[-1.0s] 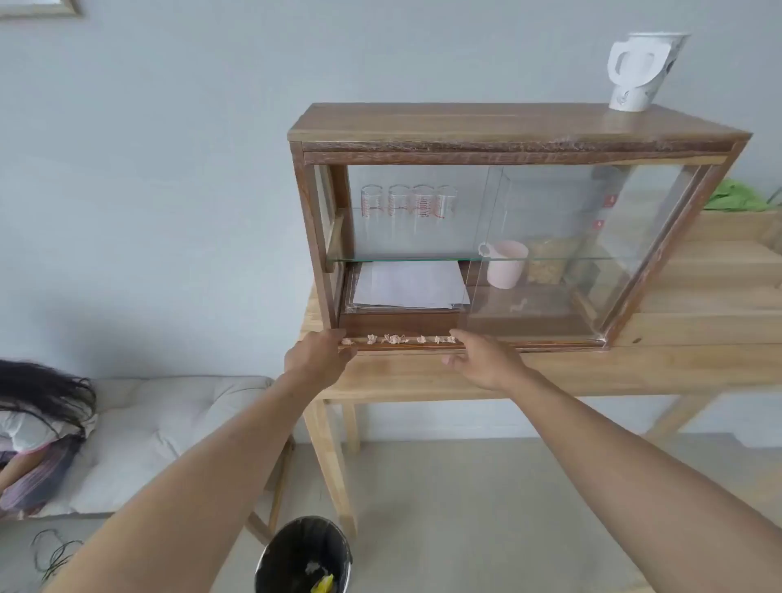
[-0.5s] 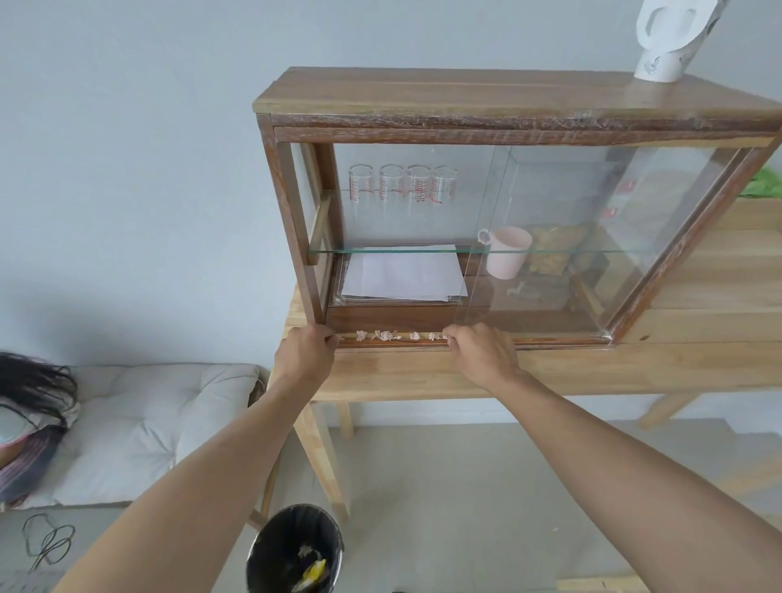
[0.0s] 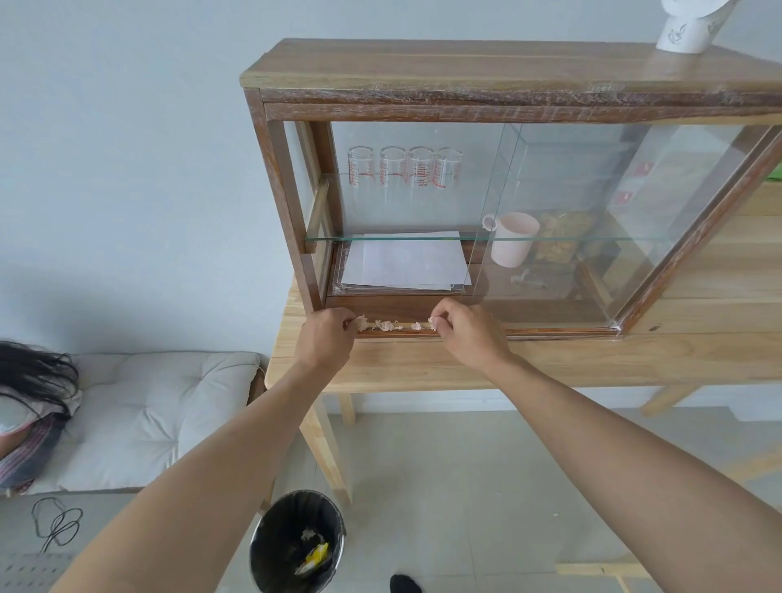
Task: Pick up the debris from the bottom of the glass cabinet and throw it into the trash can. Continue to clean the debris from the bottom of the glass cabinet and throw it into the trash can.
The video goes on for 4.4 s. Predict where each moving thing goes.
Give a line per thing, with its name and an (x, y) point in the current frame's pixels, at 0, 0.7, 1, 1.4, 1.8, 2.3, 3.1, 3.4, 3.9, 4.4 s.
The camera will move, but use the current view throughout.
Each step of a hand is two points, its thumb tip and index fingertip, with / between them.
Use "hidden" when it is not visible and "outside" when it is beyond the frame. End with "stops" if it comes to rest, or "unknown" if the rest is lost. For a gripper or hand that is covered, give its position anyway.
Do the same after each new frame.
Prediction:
small pale debris scraps: (362, 323) (365, 321) (366, 323) (323, 389) (277, 459) (271, 543) hidden hidden hidden hidden
small pale debris scraps: (434, 323) (435, 327) (429, 327) (397, 350) (319, 459) (294, 533) hidden hidden hidden hidden
left hand: (350, 318)/(355, 329) (362, 320)/(353, 329) (360, 322)/(354, 334) (338, 346)/(339, 356) (277, 460)/(278, 468) (269, 547)/(262, 540) (210, 486)/(197, 460) (264, 407)/(253, 376) (377, 339)/(372, 323) (382, 321)/(383, 326)
right hand: (438, 316)/(436, 321) (434, 322)/(434, 327) (435, 324)/(436, 328) (400, 352)/(403, 358) (321, 458)/(324, 461) (295, 535)/(292, 524) (257, 475)/(267, 456) (312, 402)/(320, 386) (414, 340)/(418, 327) (417, 322)/(416, 323)

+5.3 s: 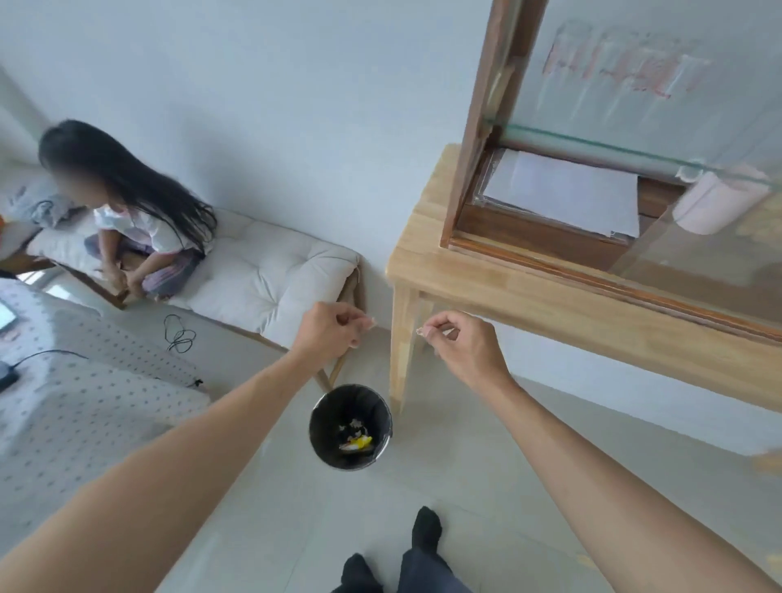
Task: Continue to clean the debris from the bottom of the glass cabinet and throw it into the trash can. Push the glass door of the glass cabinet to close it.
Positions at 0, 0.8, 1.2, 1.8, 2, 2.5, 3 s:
sliding glass cabinet door: outside outside outside outside outside outside (680, 170)
left hand: (372, 321)/(368, 325) (327, 416)/(317, 405) (317, 388)/(309, 366) (416, 227)/(408, 189) (481, 212)/(456, 153) (507, 194)/(489, 144) (497, 203)/(478, 139)
right hand: (427, 332)/(425, 336) (357, 411)/(363, 394) (361, 378)/(370, 359) (521, 259)/(518, 249) (675, 235)/(656, 231) (751, 228)/outside (596, 194)/(651, 91)

